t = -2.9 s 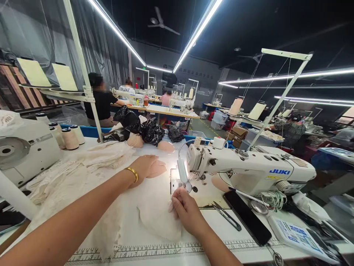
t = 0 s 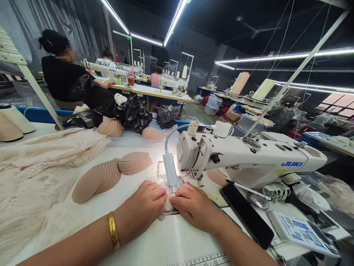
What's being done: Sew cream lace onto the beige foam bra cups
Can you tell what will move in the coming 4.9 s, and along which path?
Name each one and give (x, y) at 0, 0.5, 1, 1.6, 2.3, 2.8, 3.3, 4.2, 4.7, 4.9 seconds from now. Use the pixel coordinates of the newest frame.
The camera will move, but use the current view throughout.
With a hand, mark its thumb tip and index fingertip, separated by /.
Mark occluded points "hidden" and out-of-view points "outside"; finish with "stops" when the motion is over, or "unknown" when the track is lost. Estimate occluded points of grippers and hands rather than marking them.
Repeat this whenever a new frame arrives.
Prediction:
beige foam bra cup: (168, 200) (173, 193) (173, 190) stops
cream lace piece: (164, 211) (168, 203) (168, 199) (167, 198) (167, 200) (167, 199) (167, 198) stops
left hand: (163, 201)/(159, 211) (169, 190)/(170, 194) (172, 187)/(171, 189) (172, 187)/(169, 190) (171, 188)/(168, 191) (174, 187)/(171, 192) (177, 187)/(174, 189) (174, 186)/(173, 189) (173, 184)/(171, 188) (171, 179)/(169, 185)
right hand: (178, 201)/(170, 206) (180, 196)/(175, 199) (181, 194)/(176, 194) (181, 195)/(176, 197) (180, 195)/(178, 201) (181, 195)/(176, 200) (181, 194)/(176, 194) (182, 194)/(176, 193) (183, 195)/(180, 200) (182, 194)/(177, 194)

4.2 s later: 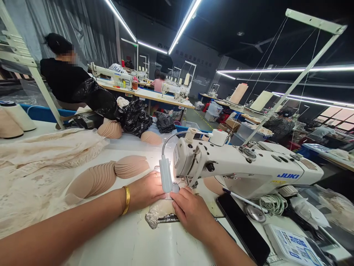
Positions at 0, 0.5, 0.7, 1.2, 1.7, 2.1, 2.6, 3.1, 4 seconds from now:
beige foam bra cup: (168, 196) (168, 196) (167, 196) (157, 200) (129, 260) outside outside outside (168, 256)
cream lace piece: (162, 205) (162, 204) (162, 203) (155, 209) (123, 245) (135, 260) (128, 245) (128, 243) (153, 240)
left hand: (169, 192)/(168, 195) (168, 191)/(166, 195) (167, 185)/(165, 191) (151, 195)/(159, 198) (133, 261)/(142, 238) outside/(151, 244) (144, 262)/(147, 238) (144, 246)/(147, 208) (161, 238)/(169, 225)
right hand: (177, 202)/(171, 200) (178, 203)/(175, 207) (177, 201)/(172, 201) (163, 207)/(164, 198) outside/(141, 262) outside/(169, 221) outside/(178, 218) outside/(183, 218) (167, 265)/(185, 215)

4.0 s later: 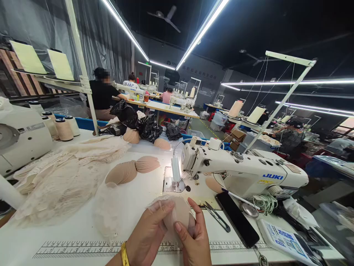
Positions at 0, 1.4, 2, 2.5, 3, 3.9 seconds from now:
beige foam bra cup: (178, 216) (179, 196) (180, 198) (177, 193) (178, 192) (174, 192)
cream lace piece: (169, 207) (181, 214) (182, 216) (178, 210) (178, 206) (176, 196)
left hand: (175, 199)/(179, 197) (169, 203)/(169, 207) (163, 209)/(168, 212) unknown
right hand: (178, 220)/(189, 200) (188, 193)/(179, 193) (190, 194)/(181, 195) (190, 193)/(181, 191) (191, 195)/(184, 199) (184, 195)/(180, 187)

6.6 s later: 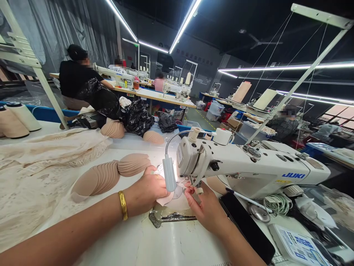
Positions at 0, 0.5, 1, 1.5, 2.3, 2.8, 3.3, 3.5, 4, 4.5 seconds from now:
beige foam bra cup: (168, 197) (170, 200) (169, 195) (163, 171) stops
cream lace piece: (175, 195) (163, 181) (154, 176) (157, 170) (153, 172) stops
beige foam bra cup: (86, 183) (86, 183) (86, 183) (86, 183) (86, 183) (86, 183) (95, 182) (76, 188) (106, 208) outside
right hand: (190, 191)/(188, 194) (186, 199)/(180, 196) (182, 205)/(174, 207) (183, 199)/(176, 195) (134, 233)/(131, 234) outside/(104, 247) (133, 222)/(141, 227) (134, 223)/(141, 223) (128, 232)/(140, 228) (143, 260)/(139, 264)

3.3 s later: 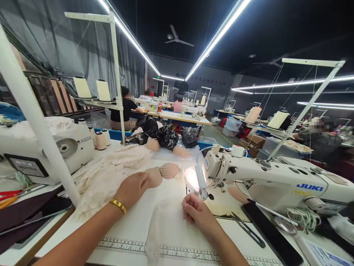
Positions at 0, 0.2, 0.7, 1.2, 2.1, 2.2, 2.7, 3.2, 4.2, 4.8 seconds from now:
beige foam bra cup: (149, 178) (144, 179) (164, 191) (179, 223) (194, 201) (194, 200) (198, 201) (199, 201) (200, 196) (200, 196)
cream lace piece: (162, 225) (166, 225) (166, 224) (193, 234) (191, 205) (192, 206) (194, 206) (196, 206) (198, 201) (199, 201)
left hand: (147, 180)/(150, 177) (147, 174)/(146, 174) (178, 195)/(176, 185) (190, 218)/(196, 204) (184, 202)/(188, 208) (184, 201)/(185, 207) (189, 199)/(192, 206) (191, 199)/(195, 205) (200, 192)/(200, 197) (200, 190)/(200, 195)
right hand: (181, 201)/(184, 208) (181, 202)/(184, 206) (179, 205)/(184, 207) (196, 210)/(195, 211) (201, 202)/(196, 206) (205, 200)/(195, 202) (207, 205)/(200, 209) (211, 205)/(201, 208) (209, 199)/(201, 196) (210, 201)/(203, 201)

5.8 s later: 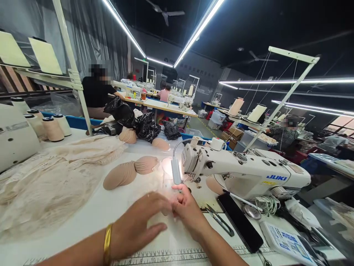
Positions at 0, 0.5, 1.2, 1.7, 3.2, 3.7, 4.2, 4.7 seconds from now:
beige foam bra cup: (173, 201) (156, 231) (164, 239) (166, 241) (177, 199) (177, 201) (176, 197) (177, 191)
cream lace piece: (169, 214) (138, 213) (154, 220) (156, 220) (174, 224) (176, 224) (177, 219) (177, 205)
left hand: (165, 224)/(171, 216) (146, 203)/(148, 203) (159, 215)/(166, 212) (163, 211)/(169, 208) (167, 210)/(168, 218) (168, 208)/(169, 215) (166, 202)/(169, 210) unknown
right hand: (169, 199)/(172, 189) (166, 247)/(168, 223) (180, 223)/(178, 211) (179, 226)/(181, 209) (189, 196)/(180, 200) (191, 197)/(179, 195) (192, 198)/(179, 195) (189, 201)/(177, 202)

